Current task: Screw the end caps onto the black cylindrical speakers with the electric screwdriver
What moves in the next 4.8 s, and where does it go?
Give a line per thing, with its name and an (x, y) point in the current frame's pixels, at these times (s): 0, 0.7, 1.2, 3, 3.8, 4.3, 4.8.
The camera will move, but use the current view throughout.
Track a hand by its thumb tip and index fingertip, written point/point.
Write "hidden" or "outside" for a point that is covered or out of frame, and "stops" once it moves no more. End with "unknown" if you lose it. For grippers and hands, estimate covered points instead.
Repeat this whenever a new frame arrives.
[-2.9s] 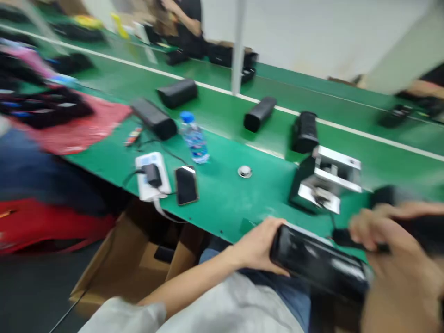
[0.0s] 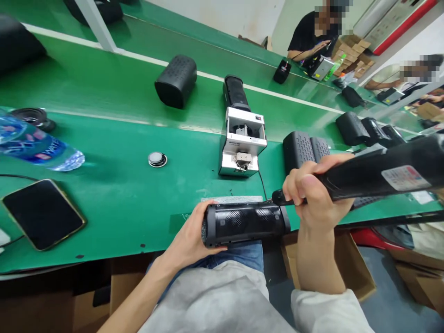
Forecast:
black electric screwdriver: (368, 176) (439, 155) (342, 79) (396, 172) (345, 72) hidden hidden
right hand: (296, 175)/(318, 176) (329, 149)/(361, 135) (276, 83)/(294, 91) (373, 173)/(353, 158) (288, 75)/(298, 83) unknown

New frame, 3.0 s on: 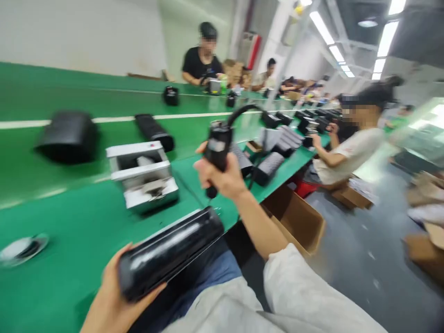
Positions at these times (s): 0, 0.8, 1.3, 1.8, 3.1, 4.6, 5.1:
black electric screwdriver: (217, 155) (134, 110) hidden hidden (109, 147) hidden hidden
black cylindrical speaker: hidden (177, 250) (173, 254) (171, 260) (177, 250) (169, 257) (164, 259)
right hand: (189, 166)/(200, 156) (87, 123)/(117, 122) unknown

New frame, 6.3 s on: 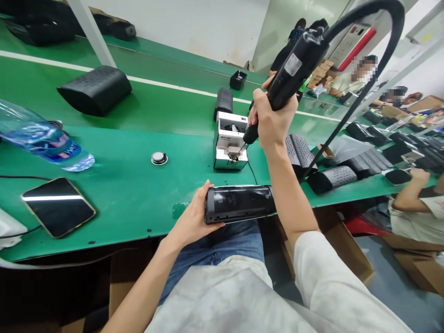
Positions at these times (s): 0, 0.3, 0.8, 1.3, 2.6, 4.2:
black electric screwdriver: (286, 81) (338, 100) (407, 220) (373, 212) (292, 82) (361, 183)
right hand: (254, 83)/(260, 90) (297, 92)/(295, 103) (379, 200)/(419, 208) (308, 200)/(323, 199) (256, 79)/(266, 91) (316, 181)/(325, 182)

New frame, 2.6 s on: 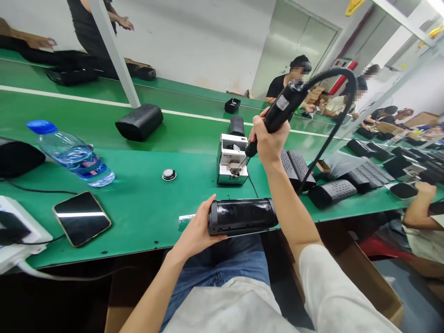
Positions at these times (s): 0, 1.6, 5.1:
black electric screwdriver: (279, 113) (344, 190) (287, 200)
black cylindrical speaker: (242, 216) (240, 218) (215, 128)
black cylindrical speaker: (140, 122) (140, 122) (202, 167)
left hand: (222, 234)/(215, 195) (221, 229)/(211, 196) (193, 206)/(161, 170)
right hand: (251, 112)/(260, 119) (306, 190)/(315, 191) (281, 197)/(278, 195)

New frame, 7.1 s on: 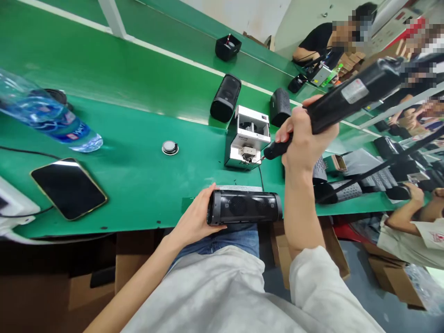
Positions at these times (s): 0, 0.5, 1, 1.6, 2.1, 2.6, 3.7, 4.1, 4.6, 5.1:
black electric screwdriver: (333, 106) (336, 140) (243, 128) (245, 141) (400, 94) (321, 99) (347, 128) (323, 127) (292, 156) (355, 139)
black cylindrical speaker: (244, 207) (244, 208) (235, 210) (235, 209) (243, 208) (244, 208) (245, 207) (243, 208) (240, 206) (245, 207)
left hand: (223, 224)/(217, 183) (224, 224)/(220, 185) (219, 216)/(215, 189) (218, 215)/(215, 189) (222, 221)/(217, 185) stops
right hand: (297, 100)/(305, 106) (278, 122)/(306, 114) (201, 144)/(227, 139) (197, 158)/(224, 149) (330, 88)/(336, 100) (294, 91)/(297, 102) (299, 118)/(317, 118) (263, 135)/(276, 132) (240, 165)/(255, 161) (310, 123)/(329, 121)

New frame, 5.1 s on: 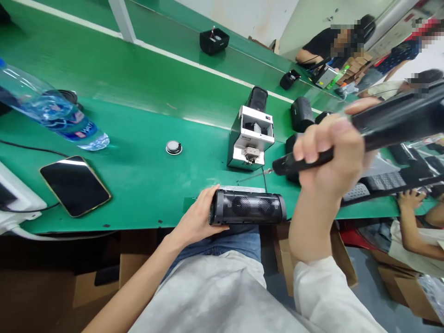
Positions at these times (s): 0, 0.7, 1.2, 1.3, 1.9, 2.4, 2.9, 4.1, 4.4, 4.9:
black electric screwdriver: (368, 132) (349, 90) (396, 143) (397, 145) (343, 163) (357, 159) (356, 94) (393, 166) (354, 172) (354, 170)
right hand: (317, 117)/(339, 115) (316, 85)/(306, 98) (358, 129)/(379, 129) (353, 134)/(376, 132) (307, 161)/(323, 161) (309, 164)/(324, 161) (314, 84)/(318, 95) (364, 147)/(386, 146) (324, 164)/(342, 164) (319, 163)/(333, 168)

